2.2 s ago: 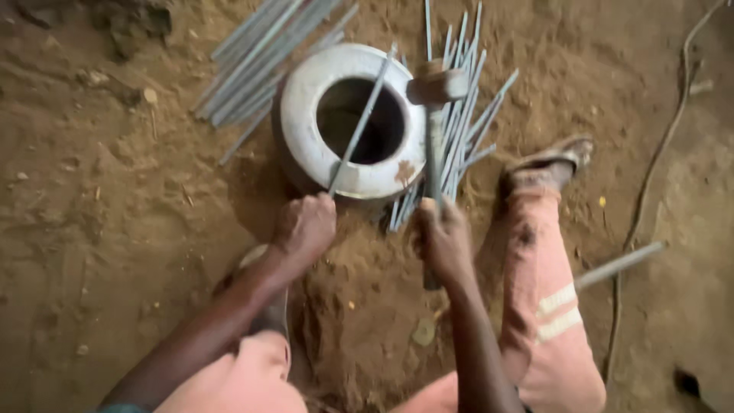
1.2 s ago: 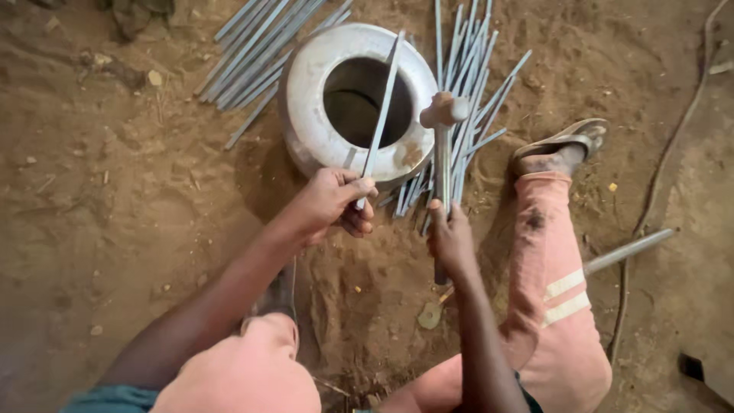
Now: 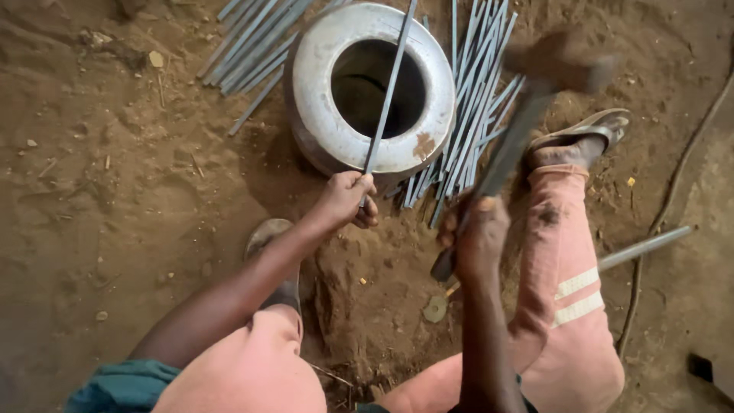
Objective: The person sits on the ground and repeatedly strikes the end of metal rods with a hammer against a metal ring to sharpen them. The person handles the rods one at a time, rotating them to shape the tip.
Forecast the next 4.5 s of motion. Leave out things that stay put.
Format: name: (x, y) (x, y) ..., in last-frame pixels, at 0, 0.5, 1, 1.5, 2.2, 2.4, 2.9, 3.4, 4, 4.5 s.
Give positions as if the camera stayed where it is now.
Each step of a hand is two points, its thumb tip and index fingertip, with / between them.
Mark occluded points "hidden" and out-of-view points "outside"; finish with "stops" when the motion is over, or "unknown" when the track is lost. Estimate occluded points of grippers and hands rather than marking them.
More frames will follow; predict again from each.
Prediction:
rusty hammer with metal handle: (514, 138) (451, 154) (448, 169) (446, 175) (442, 180) (432, 173) (435, 187) (440, 209) (473, 196) (453, 197)
square steel rod: (391, 92) (385, 97) (396, 93) (425, 99) (440, 80) (420, 91) (426, 148) stops
left hand: (367, 178)/(370, 196) (371, 179)/(370, 197) (386, 178)/(386, 192) (420, 154)/(422, 173) (382, 172)/(372, 168) (354, 182)/(341, 172) (321, 156)/(310, 139) (235, 166)/(219, 146) (153, 133)/(116, 96) outside
right hand: (484, 201)/(460, 206) (432, 201)/(430, 215) (435, 208)/(435, 221) (436, 210)/(431, 215) (430, 201)/(427, 205) (422, 208)/(418, 216) (423, 204)/(413, 211) (415, 222)/(438, 207) (476, 215)/(477, 206) (508, 177)/(501, 170)

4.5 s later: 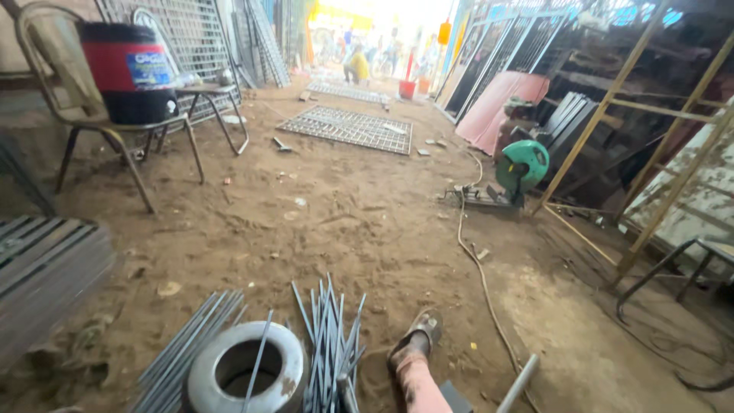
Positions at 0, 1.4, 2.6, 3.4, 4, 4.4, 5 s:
rusty hammer with metal handle: (347, 397) (389, 408) outside (322, 371) (259, 331) (312, 351) (321, 380)
square steel rod: (257, 365) (263, 373) (264, 363) (268, 364) (246, 373) (254, 348) (256, 350)
left hand: (136, 313)/(128, 289) (248, 317)/(250, 315) (236, 412)/outside outside outside (234, 409)/outside (242, 376)/(255, 374)
right hand: (373, 360)/(373, 359) outside (367, 398)/(361, 409) (312, 385)/(313, 387) (265, 325)/(272, 324) (312, 351)/(316, 362) (321, 384)/(322, 396)

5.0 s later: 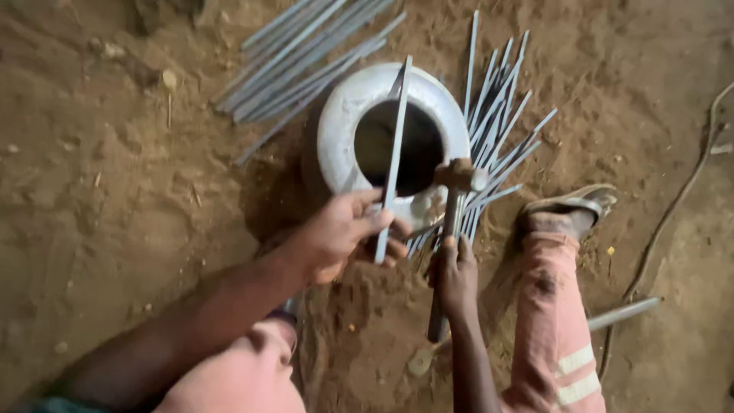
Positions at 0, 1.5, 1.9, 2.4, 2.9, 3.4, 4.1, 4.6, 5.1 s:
rusty hammer with metal handle: (451, 229) (455, 218) (456, 222) (454, 212) (454, 215) (454, 227) (451, 202) (453, 239) (457, 232)
square steel rod: (397, 149) (442, 151) (442, 154) (445, 159) (438, 156) (382, 141) (395, 131) (406, 141) (422, 138)
left hand: (391, 207)/(404, 208) (449, 173)/(460, 195) (444, 176)/(462, 194) (450, 184)/(476, 179) (441, 191)/(463, 196) (353, 195)/(347, 213) (344, 187)/(338, 205) (377, 172)/(391, 201) (408, 188)/(404, 210)
right hand: (450, 236)/(441, 245) (466, 233)/(454, 219) (442, 238)/(428, 233) (484, 242)/(491, 242) (439, 217)/(432, 217) (449, 238)/(439, 240) (442, 217)/(434, 212) (445, 247)/(443, 252) (449, 249)/(443, 252)

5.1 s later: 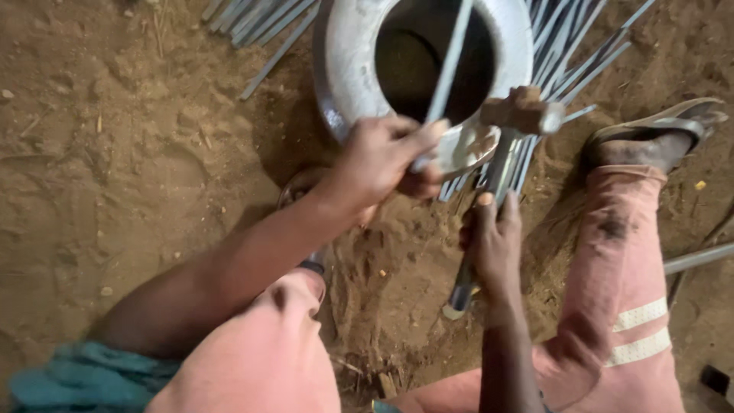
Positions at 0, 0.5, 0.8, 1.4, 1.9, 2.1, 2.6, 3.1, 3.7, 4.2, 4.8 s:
rusty hammer with metal handle: (498, 178) (557, 168) (486, 152) (500, 178) (493, 171) (491, 174) (493, 176) (494, 171) (525, 177) (492, 170) (500, 173)
square steel rod: (453, 57) (418, 56) (416, 55) (456, 67) (468, 61) (463, 67) (470, 55) (472, 67) (420, 65) (402, 81) (437, 68)
left hand: (433, 129)/(429, 158) (377, 155)/(366, 184) (384, 156)/(371, 182) (425, 123)/(451, 144) (451, 117)/(472, 146) (445, 125)/(465, 154) (451, 130)/(466, 158) (454, 137)/(468, 173) (388, 177)/(379, 195) (385, 179)/(380, 201) (420, 157)/(437, 149)
right hand: (486, 199)/(479, 202) (524, 208)/(516, 174) (474, 171)/(473, 166) (490, 188)/(485, 194) (485, 184)/(479, 189) (481, 182)/(477, 187) (483, 185)/(478, 191) (483, 182)/(476, 187) (511, 209)/(497, 183) (486, 189)/(484, 194) (491, 181)/(482, 189)

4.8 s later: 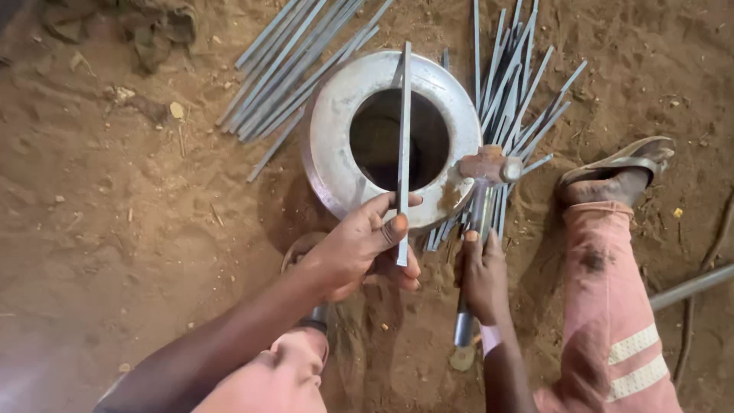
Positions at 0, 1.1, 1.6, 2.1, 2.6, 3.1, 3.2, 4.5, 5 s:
square steel rod: (405, 147) (421, 145) (427, 141) (404, 126) (406, 133) (395, 144) (400, 135) (427, 164) (454, 152)
left hand: (397, 218)/(415, 209) (417, 205)/(434, 232) (429, 192)/(454, 224) (379, 190)/(386, 217) (391, 202)/(397, 217) (375, 100)/(418, 82) (400, 56)/(447, 51) (435, 251)/(433, 258) (457, 200)/(477, 223)
right hand: (472, 232)/(466, 240) (473, 231)/(466, 241) (470, 232)/(463, 228) (479, 229)/(469, 235) (476, 230)/(467, 236) (472, 234)/(466, 241) (474, 231)/(466, 236) (474, 231)/(463, 236) (467, 231)/(458, 227)

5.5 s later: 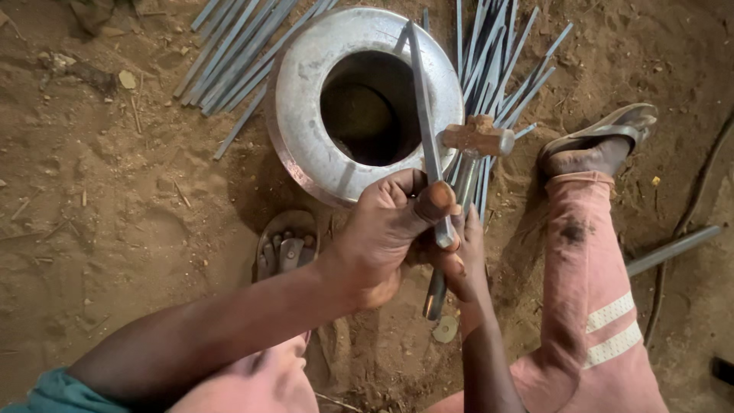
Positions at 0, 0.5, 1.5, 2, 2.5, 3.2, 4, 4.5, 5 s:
rusty hammer with metal handle: (461, 197) (462, 198) (462, 195) (462, 196) (464, 193) (440, 168) (462, 191) stops
square steel rod: (425, 124) (428, 127) (426, 124) (411, 109) (391, 107) (394, 113) (404, 102) (380, 108) (346, 99)
left hand: (436, 189)/(446, 208) (436, 196)/(451, 206) (431, 188)/(465, 205) (408, 171)/(421, 192) (368, 199)/(358, 219) (373, 204)/(363, 231) (391, 155)/(410, 178) (367, 176)/(366, 192) (311, 169)/(300, 170)
right hand: (444, 211)/(442, 206) (456, 205)/(444, 207) (443, 206)/(441, 195) (459, 204)/(446, 211) (460, 202)/(446, 208) (432, 196)/(434, 184) (454, 202)/(451, 209) stops

